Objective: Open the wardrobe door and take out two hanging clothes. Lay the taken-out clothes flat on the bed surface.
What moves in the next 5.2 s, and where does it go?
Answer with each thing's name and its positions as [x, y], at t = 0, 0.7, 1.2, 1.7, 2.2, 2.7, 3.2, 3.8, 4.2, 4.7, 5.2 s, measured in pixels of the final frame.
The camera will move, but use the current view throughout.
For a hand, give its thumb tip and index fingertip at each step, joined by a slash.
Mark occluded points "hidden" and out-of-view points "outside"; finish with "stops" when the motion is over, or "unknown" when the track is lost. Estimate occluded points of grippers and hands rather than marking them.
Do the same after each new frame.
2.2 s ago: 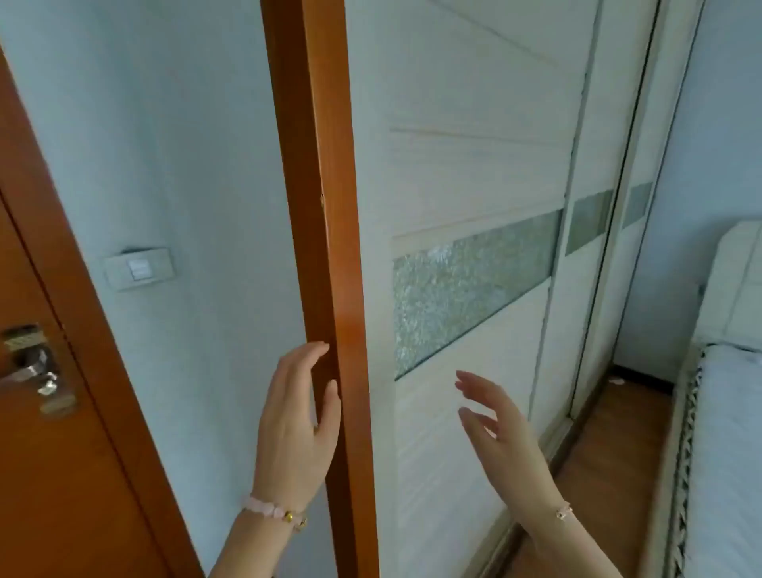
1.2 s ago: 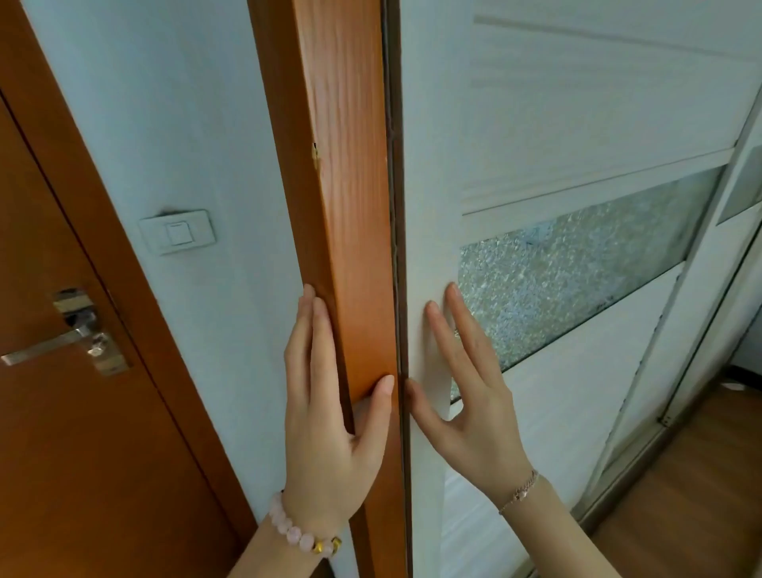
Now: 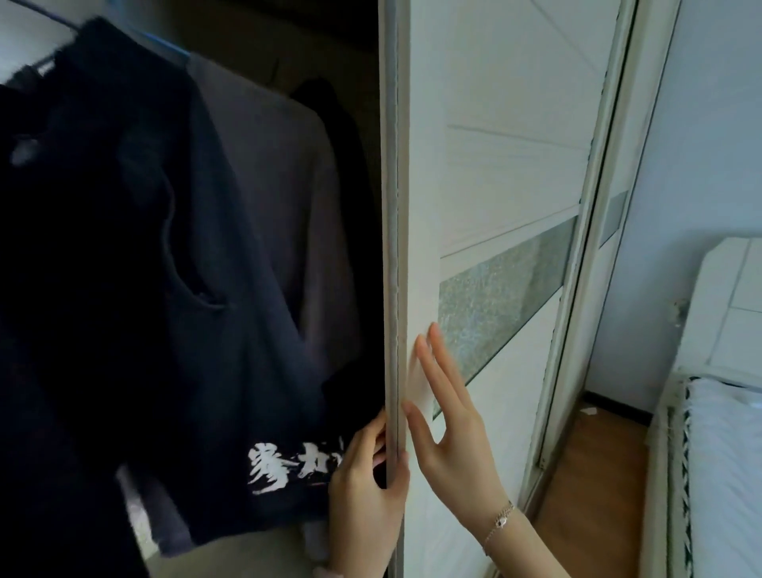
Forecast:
white sliding wardrobe door: [502, 292] [563, 252] [566, 236] [550, 163] hidden hidden hidden hidden hidden hidden hidden
grey T-shirt on blue hanger: [286, 226] [286, 226] [286, 226] [286, 226] [240, 228] [180, 245] [167, 222] [268, 421] outside outside hidden
black trousers on purple hanger: [351, 226] [351, 226] [351, 226] [351, 226] [320, 203] [324, 199] [319, 192] [365, 354] [436, 446] [459, 522] outside
left hand: [411, 455]/[403, 402] [515, 348]/[488, 345] [528, 331]/[508, 330] [446, 237]/[447, 228] [261, 74]/[166, 10] [196, 93]/[188, 81] [208, 59]/[218, 48] [292, 326]/[291, 295] [357, 474]/[345, 450] outside unknown
right hand: [404, 398]/[414, 332] [493, 323]/[512, 276] [504, 313]/[523, 267] [429, 203]/[423, 177] [284, 78]/[284, 79] [292, 84]/[288, 91] [280, 37]/[268, 38] [349, 294]/[332, 282] [404, 393]/[380, 384] [474, 563]/outside unknown

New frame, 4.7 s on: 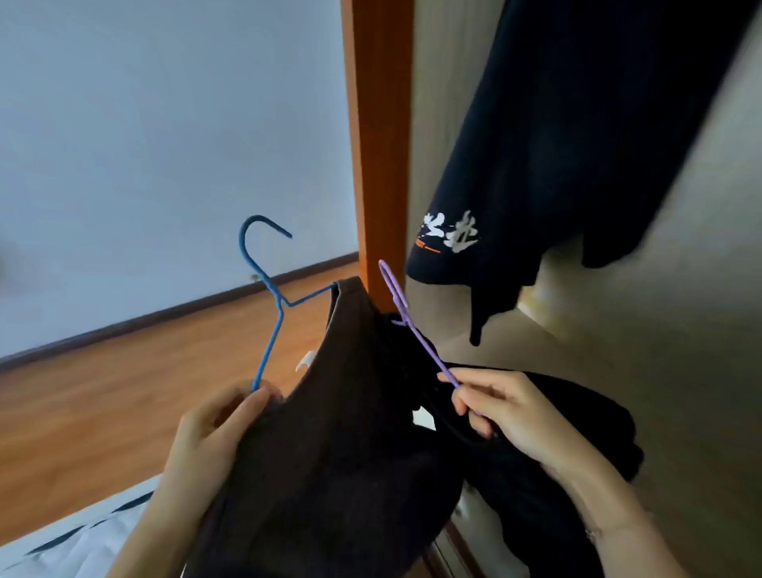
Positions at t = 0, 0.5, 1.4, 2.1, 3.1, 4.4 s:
grey T-shirt on blue hanger: [333, 465] [129, 335] [38, 291] outside outside hidden
black trousers on purple hanger: [536, 477] [291, 295] [102, 211] outside outside hidden
left hand: [276, 388]/[290, 404] [86, 227]/[107, 229] outside outside outside unknown
right hand: [461, 387]/[438, 372] [271, 205]/[266, 220] [46, 187]/[38, 190] outside outside unknown

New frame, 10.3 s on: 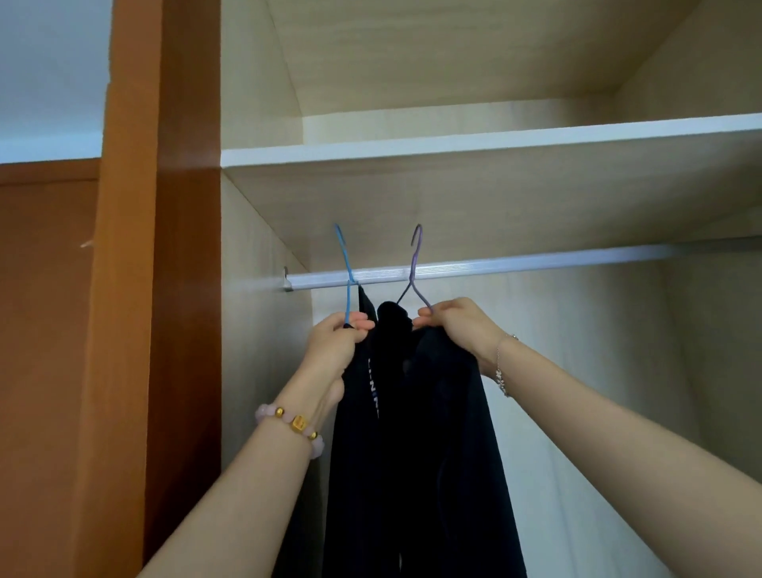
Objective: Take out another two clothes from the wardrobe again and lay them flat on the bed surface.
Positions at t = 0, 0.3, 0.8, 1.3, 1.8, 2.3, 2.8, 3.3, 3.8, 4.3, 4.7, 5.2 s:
black Li-Ning T-shirt on blue hanger: [355, 459] outside outside outside hidden hidden hidden hidden hidden hidden hidden hidden
navy shorts on purple hanger: [452, 453] outside outside hidden hidden hidden hidden hidden hidden hidden hidden hidden
left hand: [361, 337]/[371, 319] [393, 451]/[406, 428] outside outside unknown
right hand: [422, 318]/[414, 316] [487, 442]/[475, 434] outside unknown

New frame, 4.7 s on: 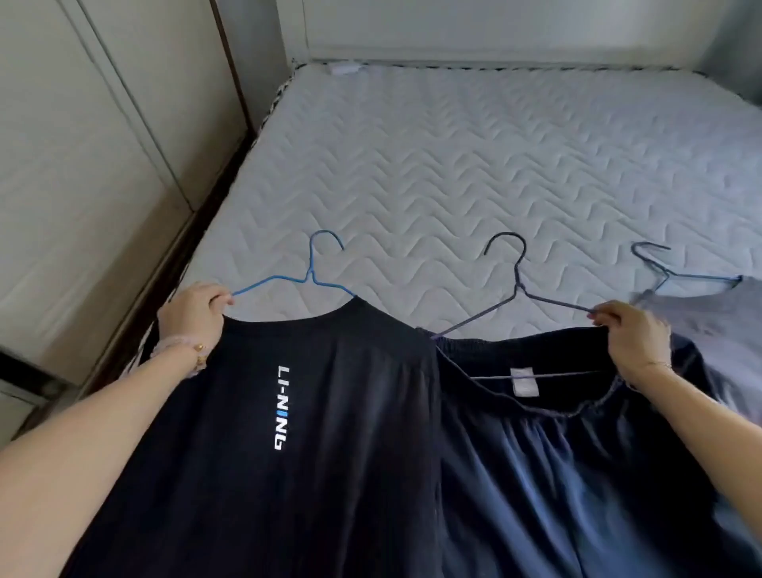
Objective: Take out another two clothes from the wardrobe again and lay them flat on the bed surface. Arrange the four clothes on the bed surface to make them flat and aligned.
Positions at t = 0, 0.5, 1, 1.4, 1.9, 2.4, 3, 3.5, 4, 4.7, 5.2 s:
black Li-Ning T-shirt on blue hanger: [280, 459] [287, 484] outside outside outside outside outside outside outside [303, 571] [293, 549]
navy shorts on purple hanger: [571, 471] [570, 479] [598, 528] stops
left hand: [218, 293]/[230, 301] [238, 320]/[239, 312] outside unknown
right hand: [607, 315]/[590, 317] [568, 335]/[567, 321] outside unknown

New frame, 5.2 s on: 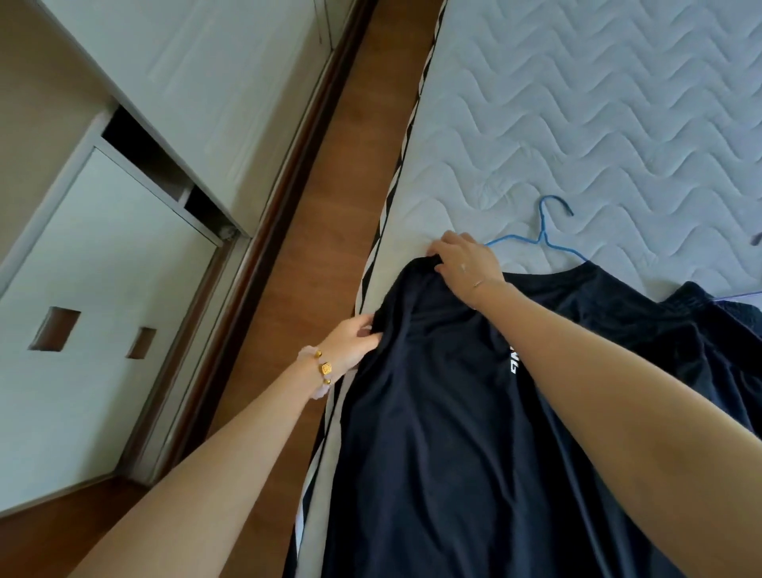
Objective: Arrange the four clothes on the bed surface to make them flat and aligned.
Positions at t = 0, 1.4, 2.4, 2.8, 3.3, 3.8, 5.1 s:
black Li-Ning T-shirt on blue hanger: [488, 429] [488, 442] [504, 446] [507, 440] [506, 434] [514, 428] [544, 466]
left hand: [391, 333]/[395, 325] [264, 317]/[265, 298] [632, 311]/[641, 288] [627, 293]/[620, 296] [629, 287]/[621, 289] [630, 275]/[623, 280] [761, 374]/[751, 371]
right hand: [443, 260]/[434, 252] [472, 277]/[461, 247] [671, 434]/[670, 431] [713, 423]/[680, 424] [689, 415]/[674, 418] outside outside

